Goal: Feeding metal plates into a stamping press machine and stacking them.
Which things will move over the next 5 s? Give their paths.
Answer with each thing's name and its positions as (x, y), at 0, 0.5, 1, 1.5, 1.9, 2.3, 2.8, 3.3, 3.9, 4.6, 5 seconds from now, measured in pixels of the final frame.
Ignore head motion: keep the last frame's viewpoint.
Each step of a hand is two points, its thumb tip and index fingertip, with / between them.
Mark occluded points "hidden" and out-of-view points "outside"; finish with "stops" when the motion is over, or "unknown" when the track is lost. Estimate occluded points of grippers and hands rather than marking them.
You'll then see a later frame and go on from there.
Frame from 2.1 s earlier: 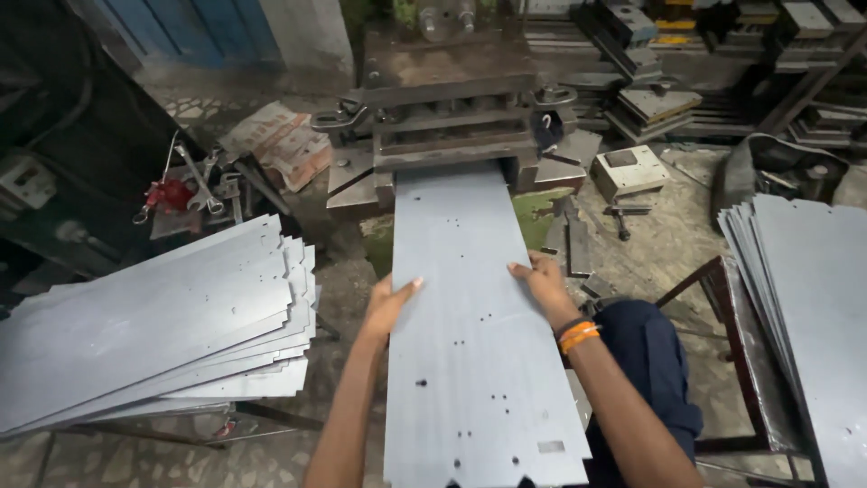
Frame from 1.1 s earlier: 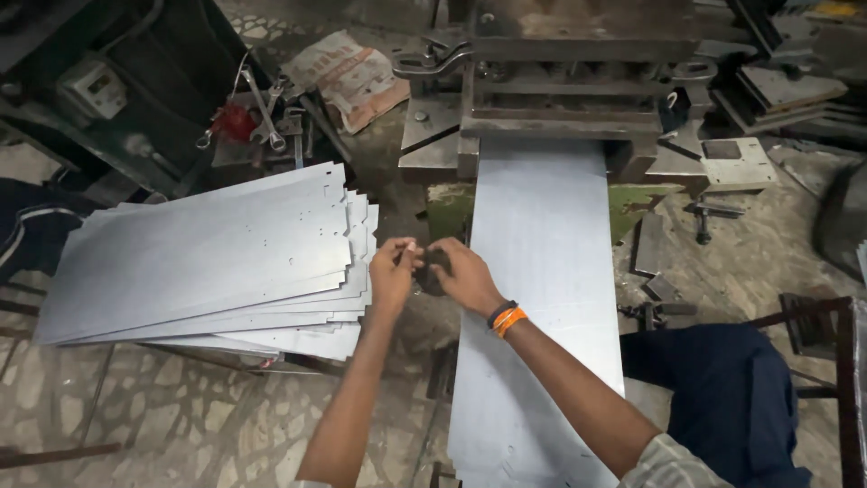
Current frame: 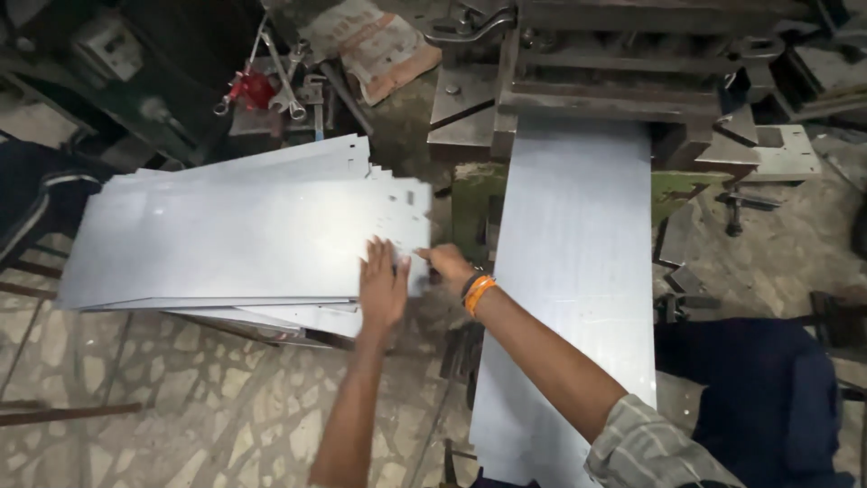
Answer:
punched grey metal plate: (257, 241) (350, 271) (538, 334) (619, 270) (601, 185) (604, 178) (596, 180) (584, 180) (584, 182) (572, 293) (567, 325)
left hand: (407, 259)/(388, 243) (315, 309)/(304, 297) (460, 350)/(461, 322) (534, 249)/(544, 234) (553, 155)/(538, 143) (553, 142)/(544, 133) (552, 147)/(542, 139) (550, 147)/(534, 139) (553, 148)/(541, 139) (532, 335)/(519, 309) (529, 360)/(521, 335)
right hand: (422, 250)/(430, 255) (493, 308)/(485, 312) (668, 355)/(649, 315) (713, 255)/(715, 241) (704, 171)/(705, 152) (707, 144)/(711, 131) (699, 146)/(703, 135) (678, 152)/(687, 148) (686, 148)/(698, 143) (707, 359)/(707, 324) (698, 383)/(695, 346)

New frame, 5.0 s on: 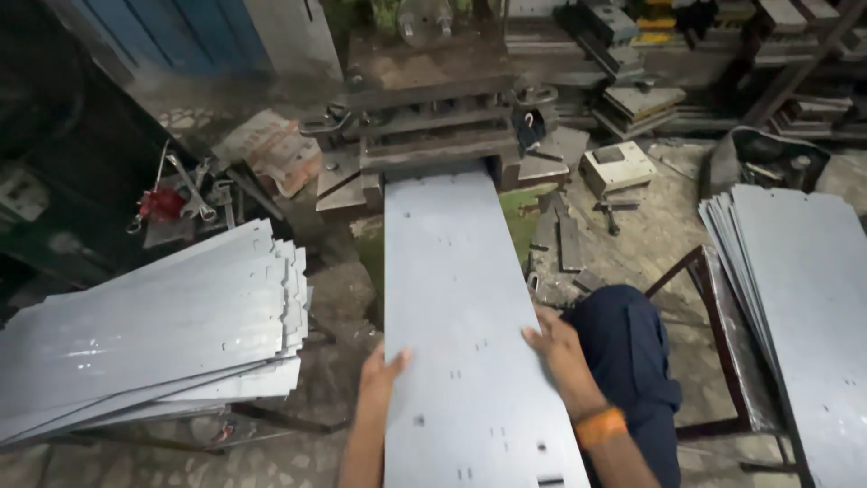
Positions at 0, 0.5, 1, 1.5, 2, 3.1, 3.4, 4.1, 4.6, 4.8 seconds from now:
punched grey metal plate: (467, 332) (446, 315) stops
punched grey metal plate: (146, 325) (146, 325) (90, 346) (163, 324) (335, 333) (445, 213) (442, 203) stops
left hand: (406, 358)/(402, 342) (343, 317)/(322, 303) (266, 315)/(246, 315) (129, 430)/(185, 401) (266, 372)/(256, 361) (395, 202)/(390, 196) (390, 190)/(384, 185) stops
right hand: (526, 335)/(523, 309) (476, 287)/(468, 264) (287, 335)/(295, 332) (262, 336)/(274, 338) (468, 304)/(436, 324) (491, 177)/(493, 172) (489, 170)/(490, 166) stops

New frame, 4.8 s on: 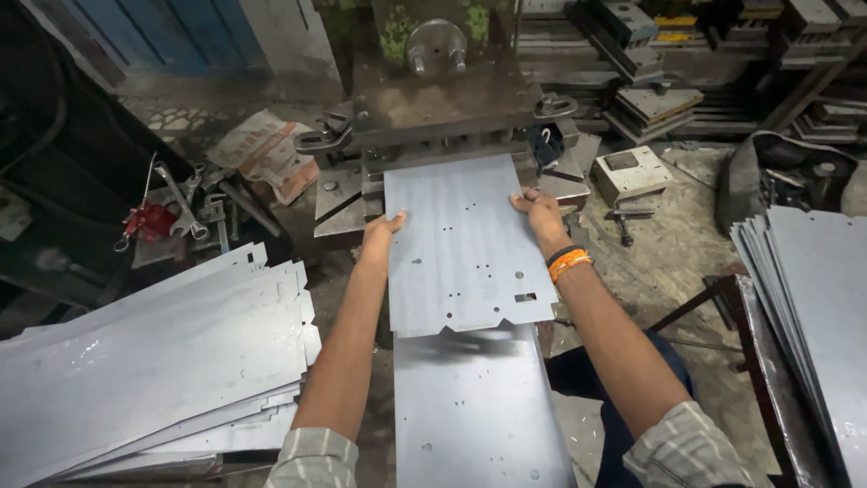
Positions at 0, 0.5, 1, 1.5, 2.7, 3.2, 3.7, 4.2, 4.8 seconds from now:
punched grey metal plate: (461, 232) (466, 263) (480, 368) (464, 348) (466, 374) (463, 398) stops
punched grey metal plate: (156, 369) (156, 369) (156, 369) (156, 369) (156, 369) (156, 369) (156, 369) (122, 415) (203, 434)
left hand: (408, 213)/(398, 210) (421, 252)/(405, 240) (431, 374)/(423, 363) (342, 322)/(326, 308) (421, 318)/(394, 304) (372, 315)/(372, 318) (227, 318)/(219, 316) (274, 395)/(239, 384) outside/(163, 479)
right hand: (512, 197)/(512, 191) (522, 235)/(523, 219) (541, 332)/(544, 323) (512, 298)/(512, 282) (520, 278)/(528, 277) (437, 315)/(438, 312) (323, 351)/(324, 343) (306, 381)/(321, 383) (310, 474)/outside

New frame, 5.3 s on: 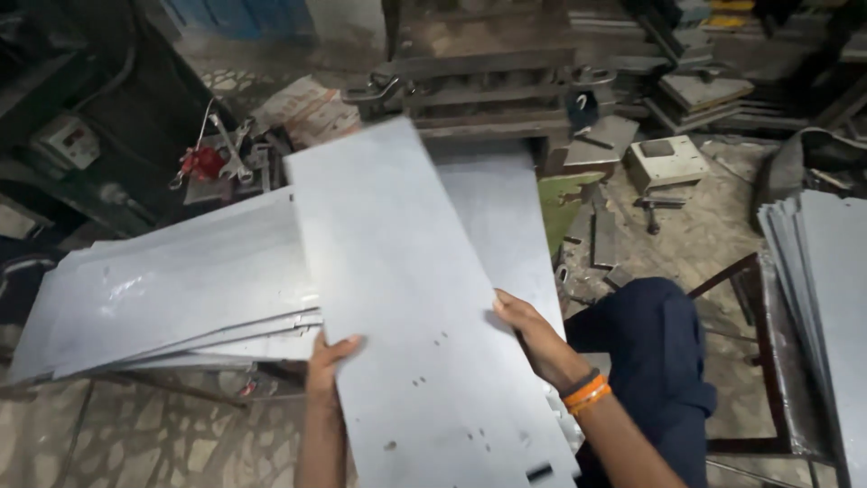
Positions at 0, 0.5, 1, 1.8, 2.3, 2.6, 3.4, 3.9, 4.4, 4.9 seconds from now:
punched grey metal plate: (413, 312) (511, 266) (473, 185) (488, 182) (488, 184) (483, 189) (482, 191) (493, 279) (500, 311) (483, 280)
left hand: (350, 348)/(345, 321) (419, 279)/(423, 271) (412, 176)/(412, 176) (436, 157)/(429, 160) (434, 155)/(431, 156) (431, 159)/(426, 158) (430, 162)/(421, 162) (433, 322)/(435, 306) (436, 335)/(438, 321) (349, 226)/(332, 213)
right hand: (495, 309)/(480, 294) (576, 265)/(576, 260) (533, 147)/(534, 143) (533, 134)/(534, 129) (536, 136)/(538, 131) (535, 146)/(540, 145) (535, 148)/(538, 145) (559, 302)/(555, 284) (562, 315)/(561, 299) (521, 241)/(528, 222)

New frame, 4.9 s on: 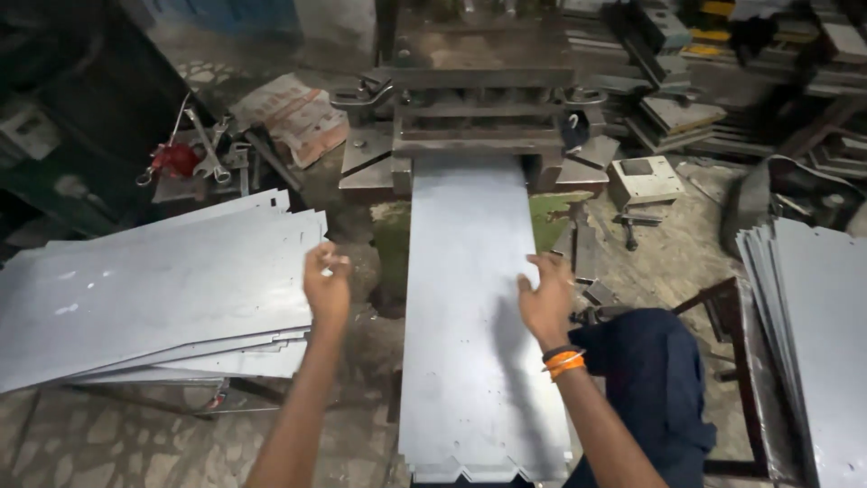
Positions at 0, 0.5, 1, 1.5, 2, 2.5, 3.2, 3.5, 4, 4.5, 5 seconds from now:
punched grey metal plate: (160, 296) (171, 323) (248, 329) (434, 336) (510, 293) (490, 223) (485, 211) (487, 211) (488, 206) (489, 206) (504, 304)
left hand: (346, 256)/(330, 243) (304, 334)/(273, 318) (211, 385)/(224, 373) (363, 377)/(361, 353) (430, 308)/(436, 286) (440, 204)/(427, 190) (434, 186)/(429, 182) (435, 186)/(431, 182) (440, 185)/(431, 185) (440, 182)/(434, 179) (448, 319)/(447, 296)
right hand: (518, 279)/(526, 260) (330, 329)/(356, 315) (364, 330)/(375, 345) (545, 339)/(519, 328) (579, 322)/(576, 300) (534, 191)/(540, 187) (541, 185)/(543, 184) (537, 185)/(540, 184) (530, 178)/(536, 176) (533, 177)/(540, 168) (563, 309)/(559, 289)

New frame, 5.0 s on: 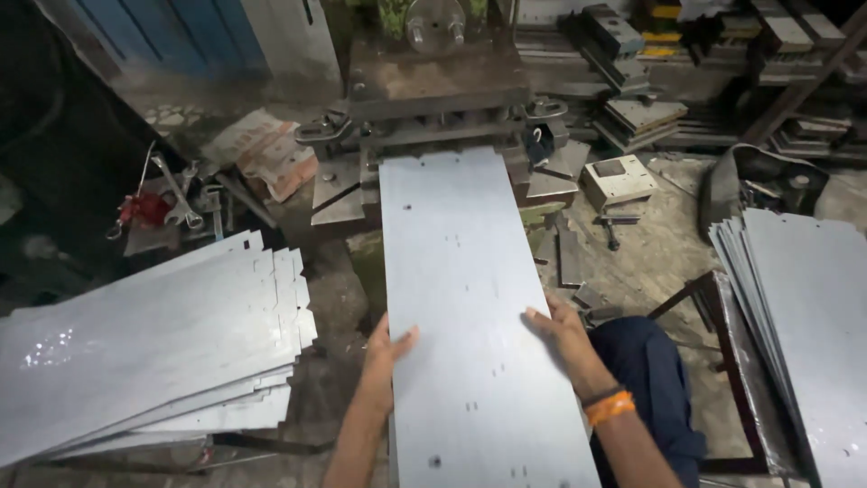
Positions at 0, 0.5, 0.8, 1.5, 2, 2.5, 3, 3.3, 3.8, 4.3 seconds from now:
punched grey metal plate: (467, 319) (463, 381) (464, 357) (454, 333) (454, 334) (448, 331) (448, 331) (448, 331) (448, 331) hidden
punched grey metal plate: (135, 350) (135, 350) (135, 350) (135, 350) (135, 350) (110, 376) (174, 377) (237, 372) (410, 376) (481, 310)
left hand: (415, 338)/(414, 313) (415, 361)/(407, 345) (413, 350)/(403, 334) (388, 297)/(355, 286) (408, 299)/(382, 286) (281, 327)/(242, 320) (218, 400)/(173, 435) (201, 432)/(214, 418) (344, 409)/(342, 386) (414, 303)/(415, 290)
right hand: (529, 316)/(525, 295) (511, 342)/(519, 322) (510, 319)/(517, 300) (511, 265)/(526, 265) (479, 284)/(508, 258) (342, 338)/(351, 311) (332, 340)/(330, 334) (368, 395)/(369, 377) (526, 352)/(501, 337) (550, 300)/(550, 285)

